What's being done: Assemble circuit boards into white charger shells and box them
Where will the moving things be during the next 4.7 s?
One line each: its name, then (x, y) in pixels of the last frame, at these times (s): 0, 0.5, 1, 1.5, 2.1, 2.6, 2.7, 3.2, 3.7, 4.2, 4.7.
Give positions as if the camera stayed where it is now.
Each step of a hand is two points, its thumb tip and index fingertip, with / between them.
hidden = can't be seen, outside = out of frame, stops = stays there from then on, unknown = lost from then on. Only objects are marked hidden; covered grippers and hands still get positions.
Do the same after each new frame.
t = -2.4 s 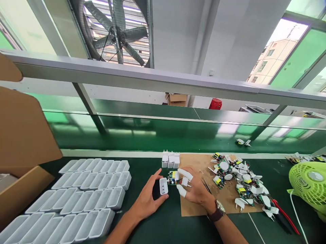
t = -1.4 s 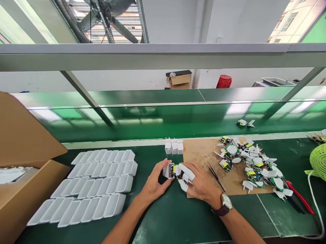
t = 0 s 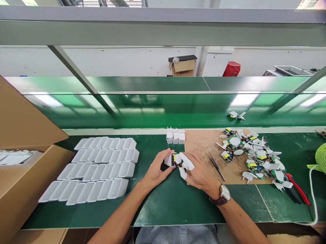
circuit board with white plug cap: (175, 159) (176, 161) (170, 158) (166, 155) (172, 156) (169, 157) (170, 157) (175, 153) (171, 156) (168, 159) (167, 161)
circuit board with white plug cap: (234, 115) (234, 115) (234, 115) (234, 115) (234, 115) (234, 115) (234, 115) (234, 115) (234, 115) (234, 115) (196, 115)
left hand: (173, 166)/(171, 150) (174, 167)/(172, 151) (168, 161)/(166, 147) (170, 163)/(160, 143) (173, 172)/(160, 144) (168, 162)/(161, 148) (168, 162)/(161, 148) (176, 170)/(162, 149) (174, 170)/(163, 152) (164, 161)/(159, 149) (199, 127)/(196, 123)
right hand: (185, 167)/(177, 153) (182, 168)/(175, 153) (181, 165)/(175, 158) (174, 165)/(167, 157) (178, 164)/(170, 158) (175, 164)/(171, 158) (175, 164)/(171, 157) (176, 157)/(172, 155) (175, 158)/(169, 160) (174, 168)/(171, 162) (170, 174)/(171, 163)

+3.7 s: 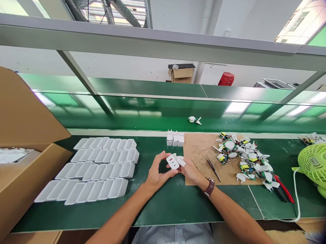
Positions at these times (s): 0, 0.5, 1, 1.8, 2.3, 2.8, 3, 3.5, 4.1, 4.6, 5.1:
white charger shell: (173, 162) (171, 163) (169, 166) (169, 165) (172, 164) (174, 157) (172, 160) (174, 157) (177, 158) stops
circuit board with white plug cap: (172, 157) (168, 159) (167, 162) (169, 162) (170, 162) (174, 154) (171, 158) (173, 155) hidden hidden hidden
circuit board with white plug cap: (193, 119) (193, 119) (192, 119) (211, 139) (212, 149) stops
left hand: (175, 170)/(164, 152) (165, 161)/(161, 149) (198, 130)/(195, 126) (227, 141)/(218, 139) (190, 144)/(191, 140) (165, 161)/(162, 144) (169, 165)/(163, 145) (172, 167)/(162, 144) (176, 165)/(171, 151) stops
right hand: (176, 158)/(169, 161) (174, 168)/(171, 162) (170, 174)/(171, 164) (175, 162)/(181, 160) (175, 169)/(177, 165) (177, 165)/(173, 156) (178, 164)/(171, 157) (177, 162)/(172, 157) (180, 154)/(174, 155) stops

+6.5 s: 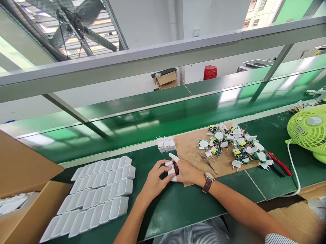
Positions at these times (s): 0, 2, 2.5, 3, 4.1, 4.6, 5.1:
white charger shell: (171, 169) (156, 148) stops
circuit board with white plug cap: (204, 144) (204, 144) (204, 144) (203, 145) (189, 161) (171, 159) (168, 164)
white charger shell: hidden hidden (128, 169) (163, 164) stops
left hand: (172, 173)/(172, 170) outside (131, 169)/(130, 173) (158, 168)/(166, 167) (166, 173)/(162, 157) (168, 172)/(159, 154) (166, 170)/(160, 156)
right hand: (170, 178)/(166, 158) (171, 173)/(165, 163) (170, 175)/(164, 166) (203, 148)/(198, 143) (196, 163)/(186, 154) (178, 162)/(169, 151) (175, 169)/(166, 159)

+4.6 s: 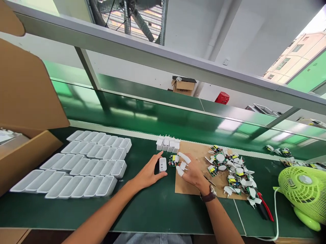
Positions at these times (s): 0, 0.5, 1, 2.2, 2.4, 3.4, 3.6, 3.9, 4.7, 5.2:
circuit board with white plug cap: (174, 161) (178, 161) (176, 159) (174, 159) (174, 160) (161, 161) (164, 158) (167, 159) (168, 160) (175, 156)
left hand: (165, 172)/(163, 152) (165, 169)/(165, 153) (164, 169)/(167, 155) (165, 170)/(166, 154) (166, 170)/(166, 154) (161, 166)/(156, 146) (162, 167)/(157, 146) (165, 172)/(157, 147) (162, 165)/(159, 150) (168, 175)/(163, 153)
right hand: (180, 166)/(178, 153) (177, 172)/(176, 160) (176, 171)/(174, 158) (175, 171)/(174, 156) (174, 171)/(172, 157) (168, 171)/(163, 164) (167, 170)/(162, 165) (169, 170)/(163, 164) (167, 171)/(168, 163) (171, 162)/(165, 160)

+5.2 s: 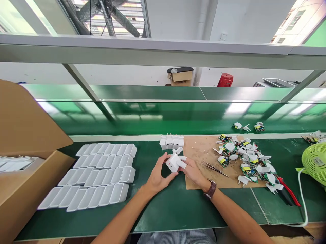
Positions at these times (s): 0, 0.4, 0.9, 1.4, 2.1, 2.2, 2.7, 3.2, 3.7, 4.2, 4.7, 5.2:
circuit board with white plug cap: (176, 157) (175, 157) (174, 158) (173, 162) (176, 155) (177, 155) (177, 155) (177, 156) (174, 161) (173, 163) (174, 163) (154, 144)
white charger shell: (173, 163) (173, 164) (172, 163) (173, 164) (174, 162) (174, 163) (175, 163) (173, 164) (173, 166) (171, 166) (172, 167) (153, 147)
left hand: (176, 174)/(166, 153) (175, 173)/(165, 154) (176, 175)/(164, 150) (173, 180)/(160, 150) (178, 179)/(161, 150) (175, 172)/(163, 152) (173, 170)/(164, 152) (175, 171)/(167, 154) (171, 167)/(170, 159) (176, 174)/(173, 168) (176, 176)/(180, 170) (157, 152)/(154, 147)
right hand: (176, 160)/(171, 159) (176, 161)/(169, 167) (175, 165)/(173, 158) (177, 167)/(170, 162) (177, 162)/(174, 158) (178, 160)/(174, 157) (176, 160)/(171, 160) (175, 163)/(176, 159) (172, 176)/(174, 153) (171, 177)/(174, 154) (172, 177)/(173, 154) (177, 171)/(173, 159)

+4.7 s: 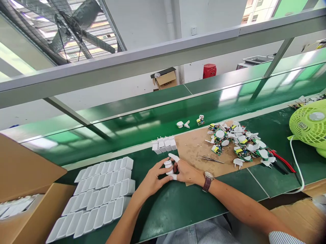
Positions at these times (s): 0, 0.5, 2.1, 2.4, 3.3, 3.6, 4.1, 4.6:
circuit board with white plug cap: (168, 164) (145, 151) hidden hidden hidden hidden hidden hidden
white charger shell: (169, 168) (146, 154) (153, 150) stops
circuit board with white plug cap: (180, 125) (180, 125) (186, 129) (204, 143) stops
circuit board with yellow transformer: (200, 121) (200, 121) hidden hidden (177, 175) (166, 184) (161, 184) (172, 165)
white charger shell: hidden hidden hidden hidden hidden hidden (123, 187) (162, 168)
left hand: (172, 176)/(174, 169) (150, 158)/(147, 154) (186, 136)/(188, 130) (196, 135)/(197, 128) (185, 180)/(190, 162) (171, 187)/(178, 176) (132, 188)/(126, 193) (161, 173)/(160, 176)
right hand: (169, 178)/(167, 156) (173, 171)/(167, 161) (172, 174)/(174, 170) (172, 174)/(172, 170) (179, 155)/(175, 155) (175, 160)/(173, 160) (173, 183)/(165, 168) (180, 168)/(174, 152)

